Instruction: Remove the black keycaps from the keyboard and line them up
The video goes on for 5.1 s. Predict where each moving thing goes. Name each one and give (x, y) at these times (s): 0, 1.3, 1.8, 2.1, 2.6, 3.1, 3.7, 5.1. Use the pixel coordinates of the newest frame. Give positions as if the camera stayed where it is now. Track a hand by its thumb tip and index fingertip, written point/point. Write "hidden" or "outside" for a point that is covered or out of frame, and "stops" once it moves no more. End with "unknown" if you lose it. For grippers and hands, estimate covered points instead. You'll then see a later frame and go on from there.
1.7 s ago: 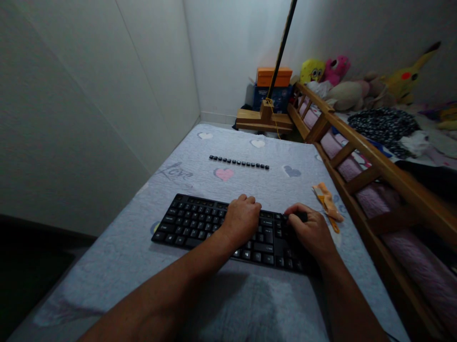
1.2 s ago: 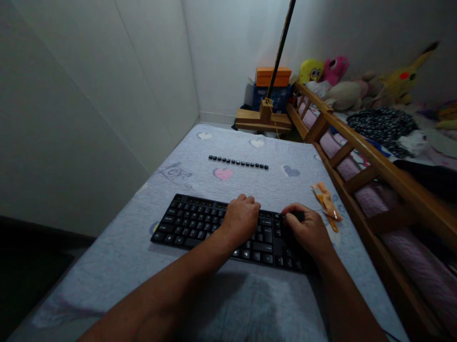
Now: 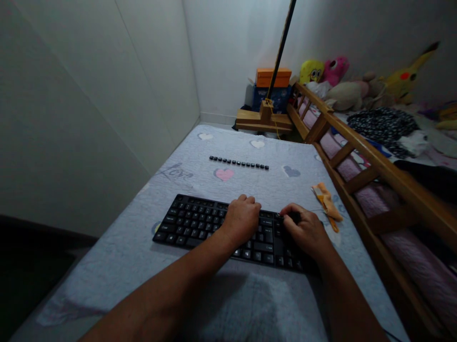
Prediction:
black-handled wire keycap puller: (296, 217) (294, 219) (295, 220) (294, 217) (295, 209) (296, 215) (306, 219) (283, 163)
black keycap: hidden (276, 217) (276, 217) (276, 217) (277, 215) (272, 216) (279, 217) (274, 168)
left hand: (256, 213)/(256, 216) (255, 212)/(256, 216) (256, 212)/(256, 216) (256, 212)/(256, 215) (255, 212)/(256, 215) (273, 223)/(275, 215) (274, 222)/(275, 218) (269, 223)/(267, 222)
right hand: (286, 218)/(281, 219) (283, 219)/(279, 219) (283, 218)/(280, 219) (283, 218)/(280, 219) (283, 213)/(280, 215) (282, 217)/(278, 218) (289, 214)/(287, 225) (276, 170)/(275, 170)

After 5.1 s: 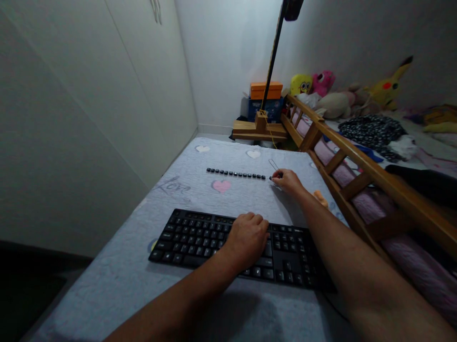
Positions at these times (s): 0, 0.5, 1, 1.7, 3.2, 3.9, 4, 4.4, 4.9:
black-handled wire keycap puller: (278, 173) (276, 172) (276, 173) (295, 171) (299, 235) (301, 232) (301, 232) (301, 231) (300, 225)
right hand: (273, 180)/(272, 179) (270, 179)/(269, 178) (270, 179)/(269, 178) (288, 169)/(283, 176) (288, 235)/(288, 237) (291, 233)/(290, 231) (290, 233)/(289, 231) (290, 231)/(288, 232) (289, 227)/(289, 226)

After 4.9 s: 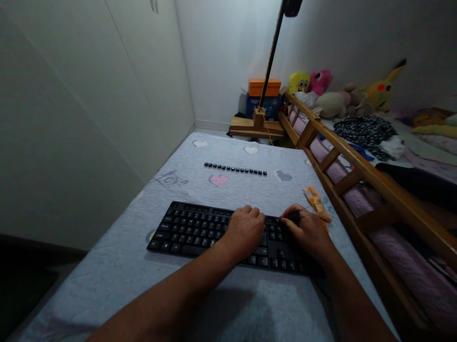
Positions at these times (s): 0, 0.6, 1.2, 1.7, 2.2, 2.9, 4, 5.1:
black-handled wire keycap puller: (294, 217) (297, 211) (291, 218) (299, 219) (289, 222) (282, 175) (276, 170) (310, 186)
black keycap: (277, 219) (278, 219) (272, 220) (271, 220) (274, 218) (275, 178) (270, 173) (271, 174)
left hand: (264, 226)/(262, 225) (264, 226)/(262, 224) (270, 226)/(269, 222) (270, 223)/(270, 221) (272, 222)/(272, 220) (266, 229)/(266, 225) stops
right hand: (284, 218)/(284, 218) (285, 215)/(286, 215) (279, 221)/(277, 221) (291, 222)/(286, 227) (278, 222)/(274, 219) (278, 181)/(277, 181) (273, 175)/(270, 174) (312, 175)/(300, 184)

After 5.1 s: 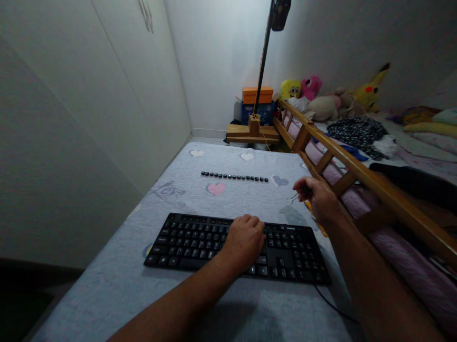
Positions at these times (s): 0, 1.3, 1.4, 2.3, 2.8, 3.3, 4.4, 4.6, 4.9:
black-handled wire keycap puller: (304, 191) (297, 232) (299, 231) (299, 229) (298, 222) (301, 218) (294, 227) (288, 230) (295, 209)
black keycap: (282, 228) (282, 228) (282, 228) (282, 228) (282, 228) (284, 225) (271, 227) (272, 227) (277, 209)
left hand: (263, 237)/(263, 233) (259, 234)/(263, 231) (259, 234)/(263, 231) (260, 234)/(262, 233) (260, 233)/(262, 233) (261, 232)/(262, 233) (269, 232)/(270, 229) (270, 230)/(272, 228) (268, 234)/(269, 221)
right hand: (305, 180)/(295, 189) (287, 231)/(288, 234) (288, 230)/(289, 232) (289, 229)/(289, 230) (287, 224)/(288, 225) (289, 222)/(290, 223) (287, 228)/(278, 227) (275, 230)/(271, 227) (281, 211)/(279, 210)

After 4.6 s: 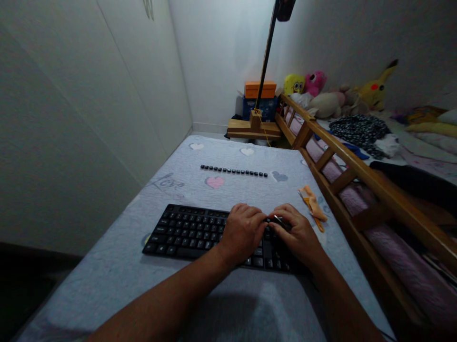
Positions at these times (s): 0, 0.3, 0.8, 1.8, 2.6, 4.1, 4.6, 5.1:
black-handled wire keycap puller: (284, 223) (292, 203) (279, 171) (276, 171) (277, 171) hidden (279, 207) (229, 208)
black keycap: (268, 219) (275, 202) (271, 175) stops
left hand: (267, 223)/(269, 221) (265, 227)/(266, 215) (263, 228)/(261, 226) (261, 227)/(260, 229) (260, 228)/(260, 229) (239, 210)/(247, 200) (175, 196)/(179, 197) (173, 202)/(174, 210)
right hand: (272, 223)/(268, 220) (279, 205)/(277, 204) (273, 176)/(272, 177) stops

